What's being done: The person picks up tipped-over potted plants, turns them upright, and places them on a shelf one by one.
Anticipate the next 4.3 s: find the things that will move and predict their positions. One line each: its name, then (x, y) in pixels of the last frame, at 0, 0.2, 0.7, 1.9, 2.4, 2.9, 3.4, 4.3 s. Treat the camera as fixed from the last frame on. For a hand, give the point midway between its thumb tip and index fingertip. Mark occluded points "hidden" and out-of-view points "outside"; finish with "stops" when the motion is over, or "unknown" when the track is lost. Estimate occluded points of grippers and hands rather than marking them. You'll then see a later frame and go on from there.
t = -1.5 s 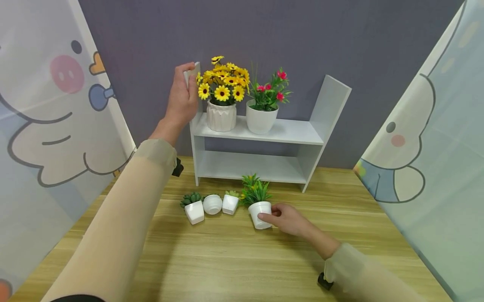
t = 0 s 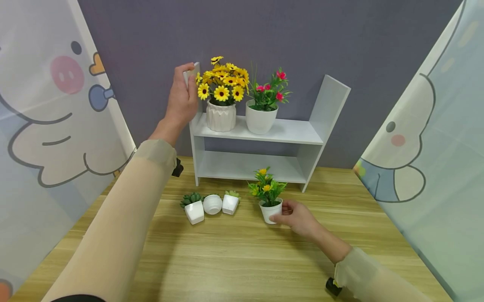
small yellow flower plant in smooth white pot: (270, 204) (270, 204) (269, 203) (268, 201) (268, 201) (278, 185) (299, 157) (311, 124)
right hand: (274, 217) (274, 217) (271, 215) (268, 209) (268, 209) (278, 197) (297, 172) (310, 141)

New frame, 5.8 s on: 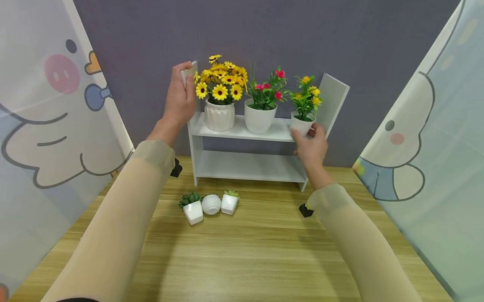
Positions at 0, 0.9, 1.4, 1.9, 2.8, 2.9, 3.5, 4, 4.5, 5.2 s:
right hand: (304, 124) (305, 125) (309, 130) (282, 174) (243, 214) (240, 212) (231, 209) (236, 206) (237, 205) (233, 203)

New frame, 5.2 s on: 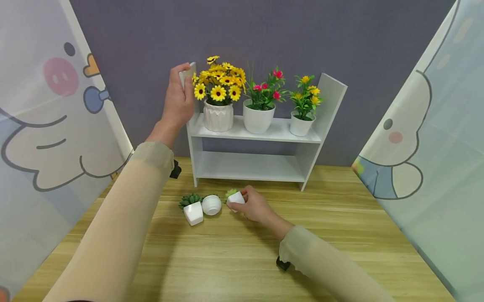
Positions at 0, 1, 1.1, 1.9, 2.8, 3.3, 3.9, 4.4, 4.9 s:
light green succulent in square white pot: (235, 200) (238, 201) (239, 201) (241, 201) (242, 202) (243, 202) (266, 185) (289, 175) (292, 174)
right hand: (233, 204) (239, 206) (241, 206) (244, 207) (243, 208) (243, 206) (271, 187) (294, 178) (299, 176)

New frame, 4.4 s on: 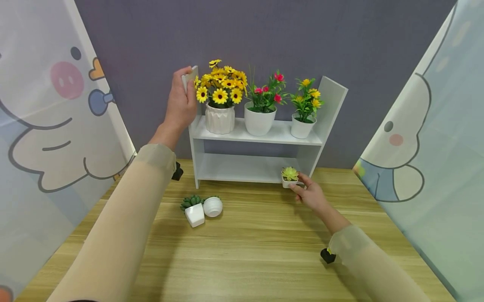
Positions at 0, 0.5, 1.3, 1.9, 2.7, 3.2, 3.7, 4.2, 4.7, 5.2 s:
right hand: (295, 180) (300, 178) (303, 175) (302, 175) (301, 187) (281, 204) (255, 211) (233, 210) (216, 210) (212, 208)

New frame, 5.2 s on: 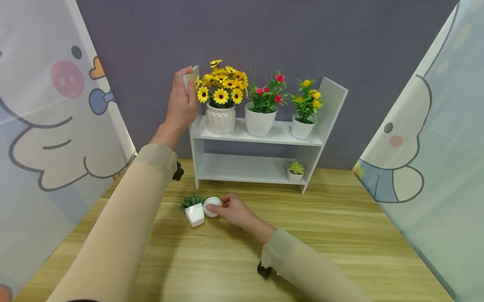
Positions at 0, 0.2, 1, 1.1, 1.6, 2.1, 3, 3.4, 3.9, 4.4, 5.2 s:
green succulent in round ribbed white pot: (213, 206) (213, 206) (216, 208) (217, 208) (219, 210) (220, 210) (226, 201) (240, 183) (253, 172) (254, 170) (253, 168)
right hand: (212, 208) (212, 209) (217, 214) (218, 215) (221, 218) (219, 217) (224, 207) (241, 187) (253, 175) stops

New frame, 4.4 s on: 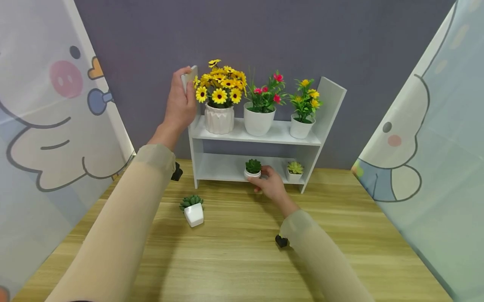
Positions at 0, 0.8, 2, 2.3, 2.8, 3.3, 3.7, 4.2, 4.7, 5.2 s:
right hand: (253, 174) (252, 172) (257, 196) (247, 211) (228, 221) (206, 223) (195, 220) (191, 217) (192, 215) (196, 217)

